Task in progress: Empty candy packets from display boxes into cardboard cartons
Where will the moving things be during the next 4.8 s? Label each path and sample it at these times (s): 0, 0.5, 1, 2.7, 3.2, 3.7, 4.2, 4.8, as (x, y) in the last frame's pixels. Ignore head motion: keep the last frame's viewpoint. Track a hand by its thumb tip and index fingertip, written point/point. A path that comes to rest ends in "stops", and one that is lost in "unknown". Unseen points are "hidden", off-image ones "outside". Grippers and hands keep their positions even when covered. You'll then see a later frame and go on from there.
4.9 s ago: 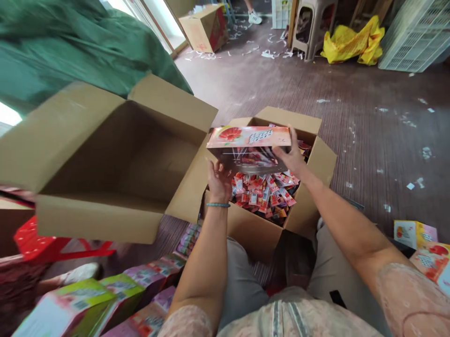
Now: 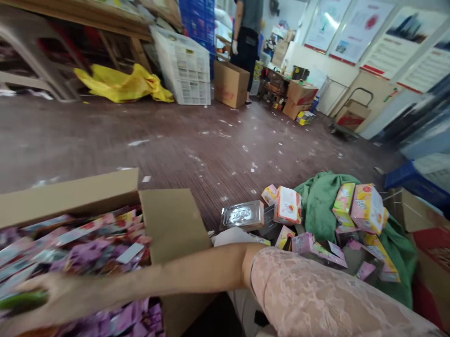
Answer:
purple candy display box: hidden hidden hidden outside (267, 194) (311, 216) hidden hidden

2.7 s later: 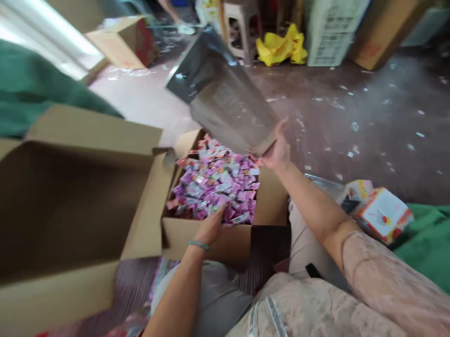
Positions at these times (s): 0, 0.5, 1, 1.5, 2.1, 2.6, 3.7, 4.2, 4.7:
purple candy display box: (224, 94) (381, 184) (424, 255) hidden hidden hidden hidden hidden hidden
purple candy display box: (158, 271) (158, 271) (158, 271) (158, 271) (158, 271) (158, 271) (179, 254) (143, 261) outside
right hand: (285, 115)/(253, 116) (422, 182)/(400, 177) (388, 190)/(399, 186) (237, 186)/(227, 176) (240, 165)/(233, 156) (239, 193)/(237, 177) (240, 204)/(237, 192) (238, 202)/(238, 191) (235, 204)/(236, 192)

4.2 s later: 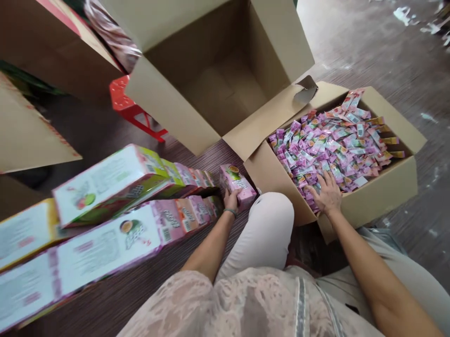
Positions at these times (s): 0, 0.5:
purple candy display box: (232, 157) (223, 110)

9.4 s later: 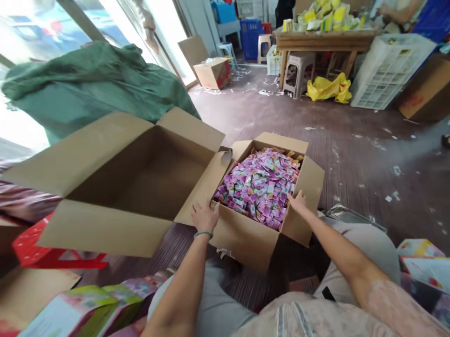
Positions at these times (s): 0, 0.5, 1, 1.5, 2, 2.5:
cardboard carton of candy packets: (264, 197) (264, 197) (264, 197) (264, 197) (263, 167) (260, 180)
large empty cardboard carton: (130, 178) (135, 170) (129, 172) (160, 173) (186, 167) (207, 162)
left hand: (216, 203)/(205, 199) (200, 190)/(197, 187) (152, 181)/(130, 186) (209, 193)/(208, 188) unknown
right hand: (289, 194)/(300, 190) (265, 193)/(267, 179) (255, 167)/(256, 159) (257, 203)/(258, 191) (259, 230)/(271, 231) (271, 235)/(281, 234)

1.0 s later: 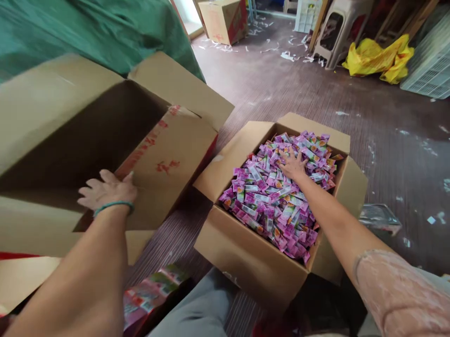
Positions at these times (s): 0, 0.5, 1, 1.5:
cardboard carton of candy packets: (280, 201) (280, 201) (290, 166) (283, 182)
large empty cardboard carton: (98, 154) (137, 169) (185, 159) (215, 152)
left hand: (136, 170)/(104, 173) (216, 196)/(215, 187) unknown
right hand: (277, 162)/(279, 151) (281, 219)/(282, 200) (277, 250)/(293, 254) (291, 256)/(304, 257)

